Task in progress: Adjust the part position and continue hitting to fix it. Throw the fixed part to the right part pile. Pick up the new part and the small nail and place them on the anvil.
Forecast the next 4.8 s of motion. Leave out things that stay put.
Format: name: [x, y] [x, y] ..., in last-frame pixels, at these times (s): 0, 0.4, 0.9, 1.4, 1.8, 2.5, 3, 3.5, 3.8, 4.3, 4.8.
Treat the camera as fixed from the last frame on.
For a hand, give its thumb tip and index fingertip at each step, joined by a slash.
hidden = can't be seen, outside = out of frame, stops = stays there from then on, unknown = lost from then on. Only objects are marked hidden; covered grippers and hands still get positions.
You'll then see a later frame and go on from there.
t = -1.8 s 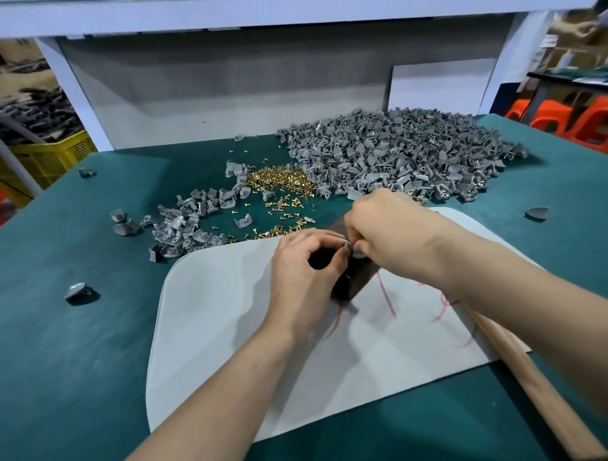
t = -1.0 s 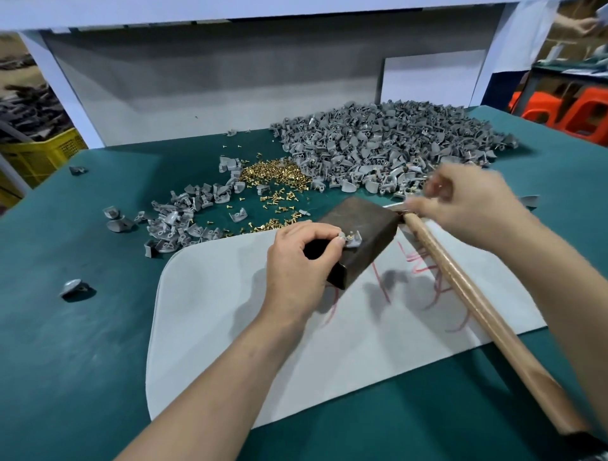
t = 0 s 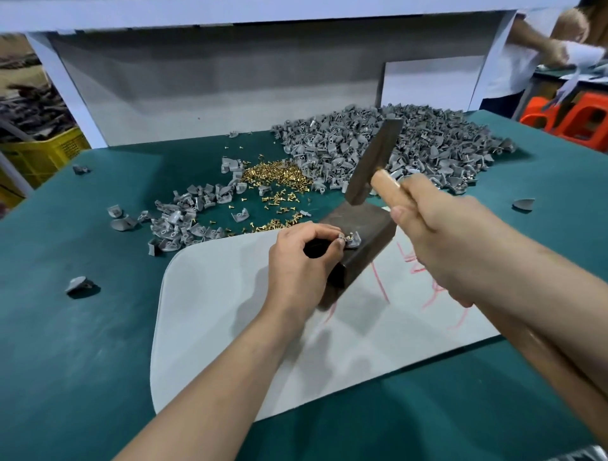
wooden-handled hammer: [475, 290] [480, 305] [489, 287] [473, 292] [440, 296] [448, 303] stops
left hand: [340, 240]/[345, 235] [342, 241]/[346, 240] [342, 240]/[343, 241] [342, 239]/[345, 241] [341, 241]/[345, 246] [313, 162]/[304, 143] [262, 185]/[270, 187] [269, 207]/[269, 212] [259, 201]/[269, 201] [370, 208]/[379, 195] [366, 209]/[382, 187]
right hand: [387, 206]/[397, 211] [391, 228]/[412, 245] [397, 213]/[414, 234] [422, 206]/[418, 226] [412, 194]/[429, 222] [383, 209]/[400, 222] [384, 212]/[392, 223] [386, 210]/[392, 224] [389, 210]/[391, 224] [385, 203]/[377, 204] [380, 213]/[383, 206]

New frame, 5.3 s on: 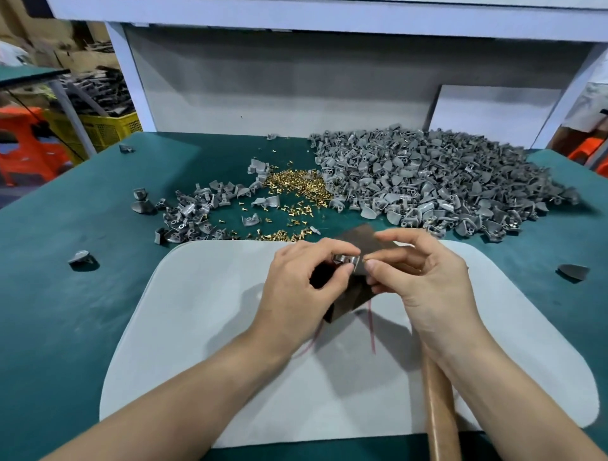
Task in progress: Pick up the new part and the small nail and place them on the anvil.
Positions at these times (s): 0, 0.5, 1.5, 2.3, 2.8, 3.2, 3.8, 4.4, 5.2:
left hand: [351, 264]/[359, 253] [353, 264]/[359, 261] [353, 269]/[360, 247] [356, 270]/[360, 256] [358, 270]/[364, 252] [367, 269]/[369, 253] [356, 269]/[359, 254] [366, 273]/[367, 254] [366, 270]/[370, 251]
right hand: [361, 265]/[374, 237] [351, 266]/[356, 265] [357, 261]/[363, 260] [357, 266]/[362, 268] [356, 270]/[360, 273] [357, 271]/[360, 273] [365, 262]/[358, 267] [361, 274]/[363, 277] [360, 275]/[361, 280]

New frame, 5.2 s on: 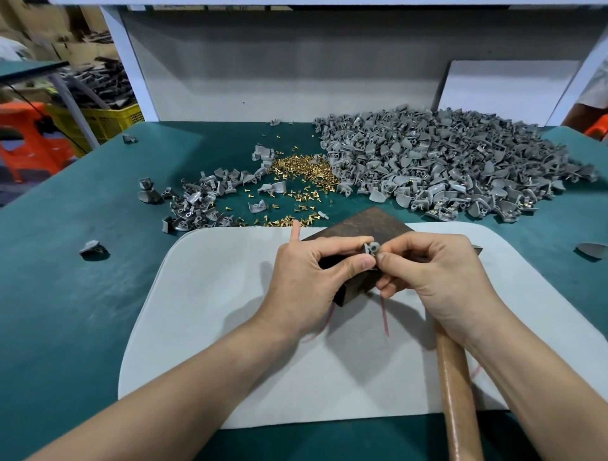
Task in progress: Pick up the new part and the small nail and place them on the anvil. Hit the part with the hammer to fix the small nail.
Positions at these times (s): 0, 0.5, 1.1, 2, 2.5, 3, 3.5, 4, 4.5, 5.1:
wooden-handled hammer: [453, 357] [453, 357] [453, 357] [451, 350] [547, 341] [520, 312] [487, 330] [470, 348] [495, 323] [475, 336]
small grey plastic part: [371, 249] [369, 247] [368, 241] [359, 243] [360, 251] [359, 248] [357, 250] [358, 251] [360, 249] [354, 245]
small brass nail: hidden hidden [377, 248] [359, 242] [360, 247] [359, 246] [358, 248] [358, 247] [359, 246] hidden
left hand: [378, 253]/[382, 232] [373, 253]/[379, 238] [380, 247]/[385, 232] [361, 252]/[354, 245] [353, 246]/[354, 245] [351, 245]/[349, 244] [351, 246]/[351, 247] [349, 247]/[348, 251] [351, 249]/[351, 250] [349, 241]/[349, 241]
right hand: [371, 258]/[373, 262] [370, 256]/[369, 260] [379, 244]/[375, 255] [422, 248]/[448, 268] [477, 251]/[480, 264] [401, 212]/[419, 234] [368, 212]/[393, 240] [381, 196]/[393, 236] [385, 208]/[393, 239] [377, 221]/[393, 251]

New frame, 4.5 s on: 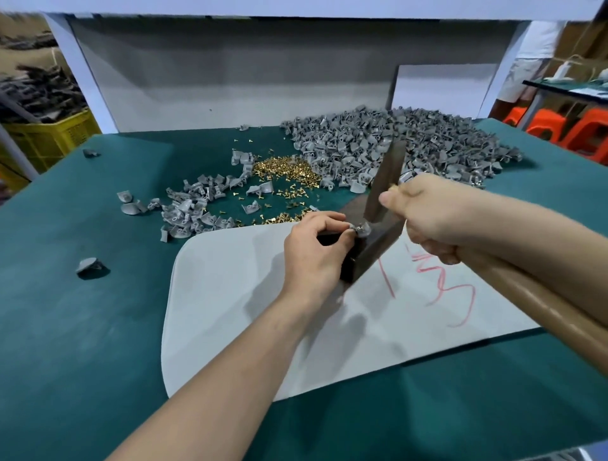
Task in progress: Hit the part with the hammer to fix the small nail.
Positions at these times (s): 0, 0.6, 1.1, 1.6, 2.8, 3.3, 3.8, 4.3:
wooden-handled hammer: [485, 266] [469, 281] [469, 283] [479, 269] [482, 276] [483, 280] [475, 283] [472, 288]
left hand: [352, 232]/[355, 232] [351, 225]/[354, 223] [358, 221]/[361, 225] [353, 218]/[358, 223] [351, 228]/[356, 226] [353, 230]/[358, 227] [350, 225]/[355, 223] [356, 223]/[361, 219]
right hand: [383, 191]/[395, 215] [375, 203]/[394, 226] [373, 194]/[391, 219] [378, 180]/[397, 206] [380, 188]/[397, 216] [381, 196]/[402, 226] [377, 199]/[395, 223] [379, 206]/[393, 229]

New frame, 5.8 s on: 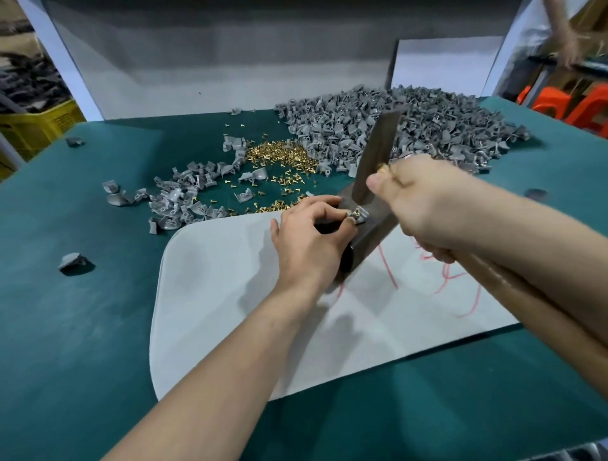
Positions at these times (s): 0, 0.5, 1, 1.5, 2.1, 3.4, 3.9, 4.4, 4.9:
wooden-handled hammer: [480, 266] [483, 279] [481, 262] [474, 286] [481, 271] [479, 279] [478, 281] [477, 272] [487, 258]
left hand: [357, 217]/[359, 221] [354, 218]/[359, 219] [350, 211]/[356, 213] [344, 215]/[352, 218] [355, 213]/[357, 211] [362, 218]/[364, 212] [362, 213]/[363, 208] [356, 213]/[356, 205] [354, 209]/[359, 212]
right hand: [376, 171]/[393, 203] [374, 178]/[394, 210] [422, 177]/[420, 197] [422, 196]/[425, 225] [403, 184]/[417, 196] [383, 187]/[393, 194] [381, 184]/[393, 191] [379, 177]/[391, 182] [392, 171]/[401, 187]

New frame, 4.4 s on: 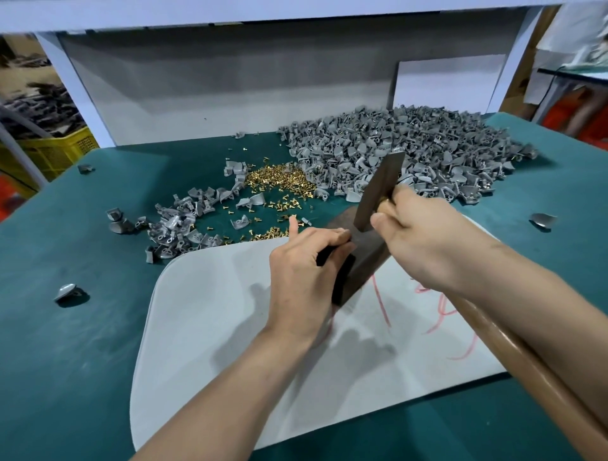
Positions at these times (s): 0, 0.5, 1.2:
wooden-handled hammer: [470, 312] [482, 295] [477, 262]
right hand: [367, 210]/[381, 214] [382, 202]/[392, 218] [363, 178]/[371, 197]

